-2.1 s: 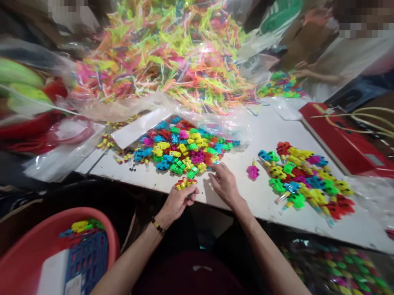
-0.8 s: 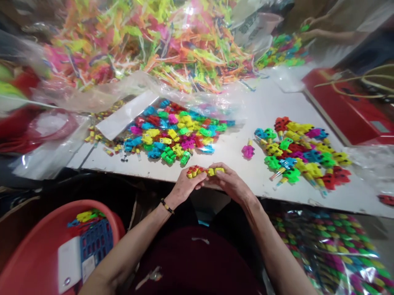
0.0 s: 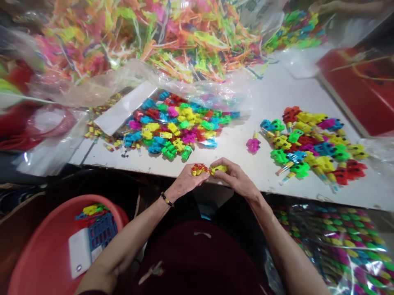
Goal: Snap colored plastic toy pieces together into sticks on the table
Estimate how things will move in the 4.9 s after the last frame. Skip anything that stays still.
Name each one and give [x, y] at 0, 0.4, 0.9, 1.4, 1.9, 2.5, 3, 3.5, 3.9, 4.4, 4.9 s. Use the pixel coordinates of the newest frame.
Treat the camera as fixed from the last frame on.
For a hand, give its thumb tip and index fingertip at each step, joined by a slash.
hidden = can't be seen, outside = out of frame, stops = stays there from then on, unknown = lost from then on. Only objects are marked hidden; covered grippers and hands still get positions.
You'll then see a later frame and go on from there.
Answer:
bunch of small yellow and red sticks: [198, 170] [199, 170] [189, 161] [196, 165] [198, 166] [200, 168] [201, 169] [197, 161] [199, 163] stops
yellow plastic toy piece: [219, 170] [219, 168] [278, 146] [278, 146] [278, 146] [278, 146] [278, 146] hidden hidden hidden hidden
blue plastic toy piece: [211, 143] [211, 143] [210, 146] [214, 164] [221, 164] [220, 167] [218, 166] [274, 143] stops
yellow plastic toy piece: [209, 134] [209, 134] [209, 134] [209, 134] [209, 134] [209, 134] [209, 134] [211, 144] [218, 157] [222, 163] [224, 163]
left hand: [212, 172]/[207, 178] [214, 171]/[208, 176] [206, 160]/[203, 159] [212, 167]/[210, 163] [215, 168]/[212, 167] [217, 173]/[210, 172] [216, 172]/[207, 174] [213, 163]/[203, 162] [214, 162]/[208, 161] [216, 168]/[213, 166] [216, 168]/[213, 167]
right hand: [214, 172]/[212, 168] [217, 168]/[216, 166] [208, 150]/[209, 144] [209, 169]/[210, 160] [223, 162]/[223, 157] [215, 167]/[215, 165] [212, 167]/[213, 164] [213, 148]/[210, 139] [224, 157]/[221, 146] [223, 157]/[223, 152] [219, 162]/[216, 158]

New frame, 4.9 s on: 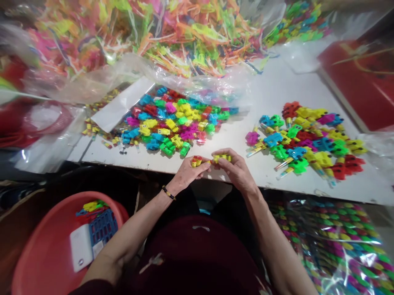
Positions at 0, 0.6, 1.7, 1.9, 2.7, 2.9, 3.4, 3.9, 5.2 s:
bunch of small yellow and red sticks: [197, 161] [198, 162] [201, 155] [196, 151] [199, 158] [198, 159] [200, 161] [199, 162] [201, 151]
yellow plastic toy piece: [222, 158] [214, 162] hidden hidden hidden hidden hidden hidden hidden
blue plastic toy piece: [233, 111] [233, 111] [231, 105] [238, 123] [220, 153] [222, 159] [223, 159] [220, 160] [268, 131]
green plastic toy piece: [210, 128] [210, 128] [210, 128] [210, 128] [210, 128] [210, 128] [210, 128] [210, 128] [216, 150]
left hand: [214, 163]/[212, 162] [213, 164]/[209, 164] [214, 154]/[206, 159] [210, 149]/[207, 151] [216, 156]/[212, 156] [215, 158]/[212, 159] [218, 163]/[213, 160] [215, 164]/[212, 162] [211, 150]/[207, 150]
right hand: [217, 158]/[214, 154] [211, 162]/[211, 160] [231, 109]/[231, 106] [236, 125]/[239, 118] [219, 155]/[218, 147] [218, 159]/[215, 155] [219, 158]/[215, 156] [216, 161]/[213, 159] [221, 151]/[218, 143]

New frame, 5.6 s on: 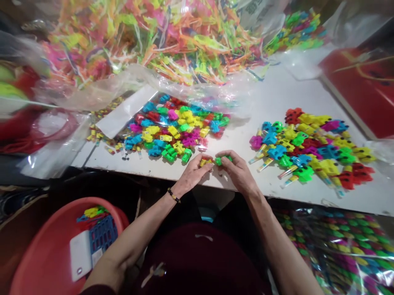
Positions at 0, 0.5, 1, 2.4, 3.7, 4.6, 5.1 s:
bunch of small yellow and red sticks: [204, 162] [205, 164] [205, 166] [198, 161] [212, 167] [209, 171] hidden
red plastic toy piece: [202, 145] [202, 145] [202, 145] [202, 145] [222, 167] [218, 171] [240, 163]
left hand: [213, 163]/[212, 161] [214, 167]/[211, 167] [212, 167]/[208, 168] [209, 157]/[207, 157] [213, 166]/[213, 174] [215, 171]/[211, 177] [221, 169]/[216, 163]
right hand: [220, 157]/[218, 156] [217, 162]/[216, 161] [217, 162]/[215, 160] [233, 143]/[233, 135] [220, 167]/[216, 164] [217, 169]/[213, 169] [241, 162]/[237, 160]

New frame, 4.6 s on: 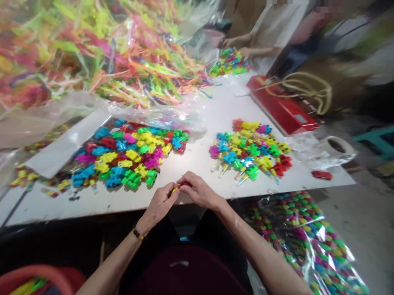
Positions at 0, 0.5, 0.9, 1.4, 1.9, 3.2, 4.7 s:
red plastic toy piece: [184, 188] [205, 177] hidden hidden hidden hidden hidden
clear plastic bag with white strip: [69, 143] [69, 143] [69, 143] [69, 143] [69, 143] [70, 138] [63, 128]
left hand: [180, 188]/[179, 195] [185, 186]/[182, 180] [154, 191]/[147, 177] [153, 176]/[142, 161] [149, 187]/[133, 170] [63, 178]/[37, 157] [57, 177]/[61, 154]
right hand: [182, 186]/[178, 187] [202, 175]/[198, 174] [219, 169]/[219, 152] [218, 155]/[212, 149] [147, 180]/[146, 159] [167, 174]/[169, 157] [169, 171]/[170, 158]

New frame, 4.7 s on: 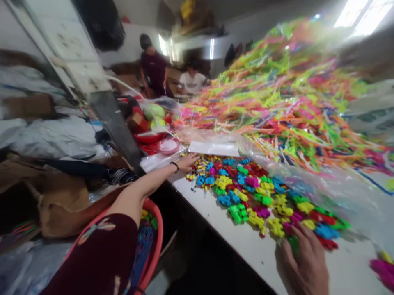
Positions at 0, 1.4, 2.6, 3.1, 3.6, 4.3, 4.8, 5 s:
bunch of small yellow and red sticks: hidden [197, 155] hidden hidden outside outside outside outside
left hand: [192, 171]/[201, 160] [202, 160]/[200, 158] unknown

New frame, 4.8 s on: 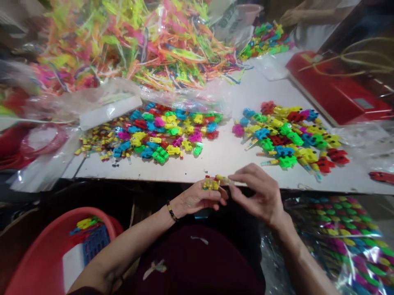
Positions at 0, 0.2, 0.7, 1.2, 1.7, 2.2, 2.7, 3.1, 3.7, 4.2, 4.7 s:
bunch of small yellow and red sticks: [212, 184] [209, 174] [207, 172] [201, 169] [201, 164] [176, 174] [180, 171] [180, 169] [186, 166] [188, 167] [189, 170]
green plastic toy piece: [197, 150] [197, 150] [197, 150] [197, 150] [197, 150] [197, 150] [197, 150] [197, 150] [206, 166] [208, 167] [209, 170]
left hand: [224, 196]/[225, 189] [222, 182]/[222, 173] [225, 179]/[211, 170] [217, 182]/[210, 168] [202, 164]/[205, 161] [179, 166]/[181, 167] [188, 175]/[190, 174] [190, 175]/[191, 176] [200, 169]/[198, 168] [201, 170]/[197, 170] [204, 176]/[199, 172]
right hand: [229, 184]/[226, 182] [226, 190]/[222, 181] [204, 178]/[205, 171] [204, 175]/[202, 172] [204, 175]/[200, 173] [188, 163]/[190, 163] [184, 174]/[181, 159] [188, 162]/[192, 151] [206, 161]/[202, 158] [202, 166]/[201, 164] [201, 170]/[200, 170]

